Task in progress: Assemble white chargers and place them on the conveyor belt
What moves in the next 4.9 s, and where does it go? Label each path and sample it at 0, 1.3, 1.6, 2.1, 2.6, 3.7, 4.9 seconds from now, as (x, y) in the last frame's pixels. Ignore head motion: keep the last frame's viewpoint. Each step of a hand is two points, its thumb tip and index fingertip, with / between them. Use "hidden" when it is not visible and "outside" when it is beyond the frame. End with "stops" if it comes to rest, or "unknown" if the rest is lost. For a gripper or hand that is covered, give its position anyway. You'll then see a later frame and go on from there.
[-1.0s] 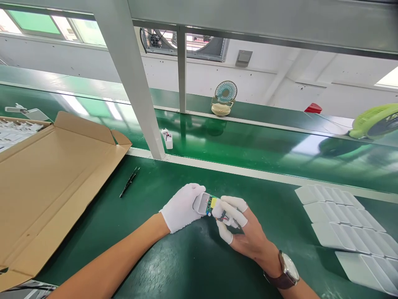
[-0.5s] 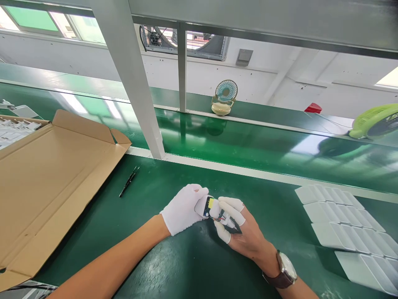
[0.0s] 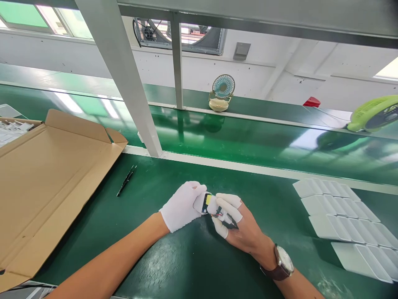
white charger shell: (200, 203) (200, 202) (196, 196) (196, 195) (201, 194) (212, 192) (202, 195)
charger circuit board with white plug cap: (213, 206) (204, 199) (201, 195) (202, 191) (208, 182) (211, 180) (208, 186)
left hand: (205, 207)/(206, 197) (202, 204)/(207, 199) (196, 193)/(195, 176) (200, 196)/(200, 177) (186, 181)/(188, 167) (205, 206)/(206, 181) (204, 200)/(203, 182)
right hand: (220, 218)/(217, 200) (212, 215)/(207, 196) (207, 210)/(198, 199) (206, 210)/(198, 197) (209, 202)/(199, 192) (219, 185)/(210, 183) (211, 201)/(206, 190)

